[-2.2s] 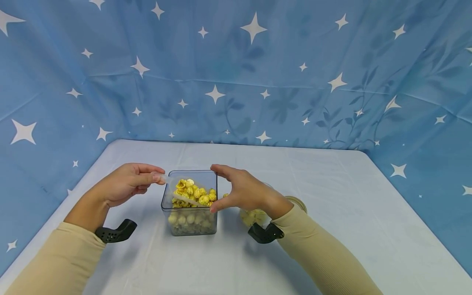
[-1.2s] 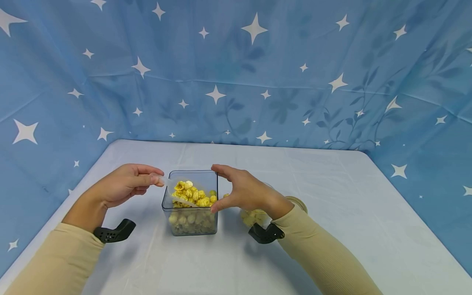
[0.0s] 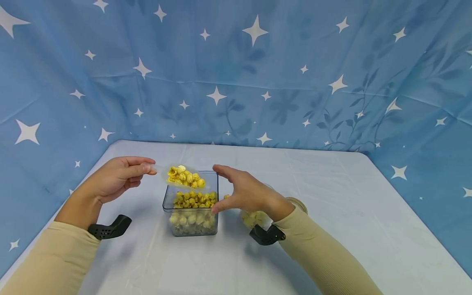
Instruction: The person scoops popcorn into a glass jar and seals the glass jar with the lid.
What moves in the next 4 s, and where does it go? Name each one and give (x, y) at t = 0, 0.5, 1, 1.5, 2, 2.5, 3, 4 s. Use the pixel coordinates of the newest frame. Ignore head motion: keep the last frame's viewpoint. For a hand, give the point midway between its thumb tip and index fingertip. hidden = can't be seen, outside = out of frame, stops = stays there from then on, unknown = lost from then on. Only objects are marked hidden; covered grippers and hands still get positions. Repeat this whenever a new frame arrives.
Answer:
translucent plastic scoop: (179, 176) (188, 176) (210, 174) (225, 177) (231, 180) (234, 180) (233, 179) (211, 175)
left hand: (155, 166) (163, 164) (185, 161) (201, 164) (211, 165) (216, 164) (214, 163) (188, 161)
right hand: (215, 187) (237, 188) (264, 192) (268, 198) (267, 198) (267, 198) (267, 198) (258, 187)

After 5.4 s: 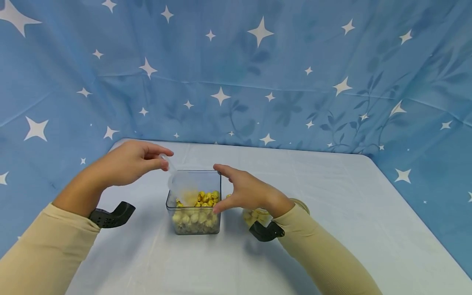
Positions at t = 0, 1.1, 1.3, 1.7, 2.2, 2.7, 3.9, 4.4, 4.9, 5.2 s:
translucent plastic scoop: (181, 184) (190, 199) (195, 202) (194, 201) (194, 202) (192, 196) (191, 186) (192, 188) (190, 181) (187, 175)
left hand: (173, 159) (189, 186) (192, 191) (190, 186) (192, 185) (188, 178) (172, 168) (173, 169) (168, 166) (165, 161)

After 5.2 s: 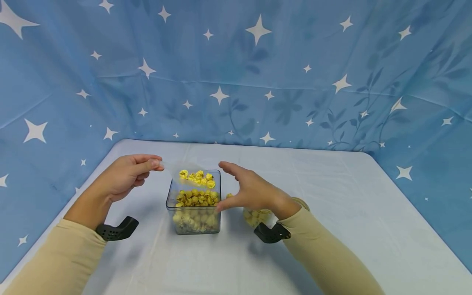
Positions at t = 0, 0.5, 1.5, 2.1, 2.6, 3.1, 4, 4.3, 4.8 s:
translucent plastic scoop: (187, 175) (194, 168) (234, 174) (242, 178) (244, 175) (238, 172) (188, 165) (180, 172) (187, 181)
left hand: (164, 161) (169, 154) (211, 158) (222, 164) (227, 160) (218, 156) (162, 145) (155, 153) (164, 163)
right hand: (221, 185) (253, 183) (265, 195) stops

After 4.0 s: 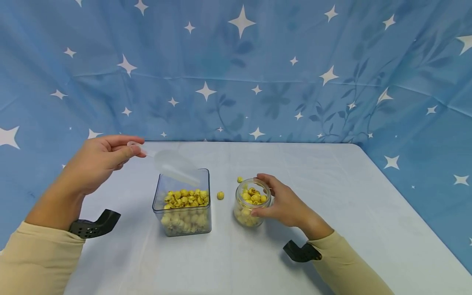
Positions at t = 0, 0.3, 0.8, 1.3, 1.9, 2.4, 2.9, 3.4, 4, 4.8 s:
translucent plastic scoop: (173, 166) (164, 173) (172, 182) (178, 195) stops
beige round jar lid: (286, 208) (286, 208) (286, 208) (286, 208) (286, 208) (286, 208) (286, 208) (289, 207) (288, 201) (290, 190)
left hand: (144, 145) (138, 154) (148, 164) (158, 173) (178, 169) (244, 188) (256, 190) (254, 193) (253, 196) (252, 197)
right hand: (257, 193) (257, 194) (258, 192) (265, 193) (285, 198) (291, 203) (291, 205) (294, 206) (292, 199) (295, 186)

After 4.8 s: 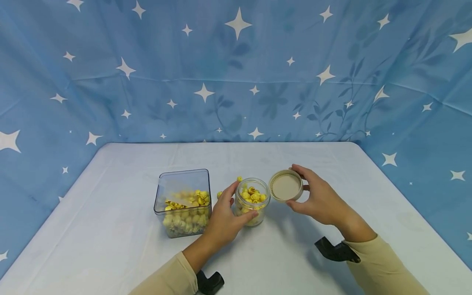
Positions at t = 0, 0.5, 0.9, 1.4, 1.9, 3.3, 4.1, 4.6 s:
beige round jar lid: (285, 186) (273, 181) (256, 188) (252, 191) (253, 191) (258, 190) stops
left hand: (252, 196) (251, 196) (251, 196) (251, 196) (250, 196) (260, 185) stops
right hand: (293, 184) (276, 178) (258, 181) (250, 184) (251, 184) (261, 194) stops

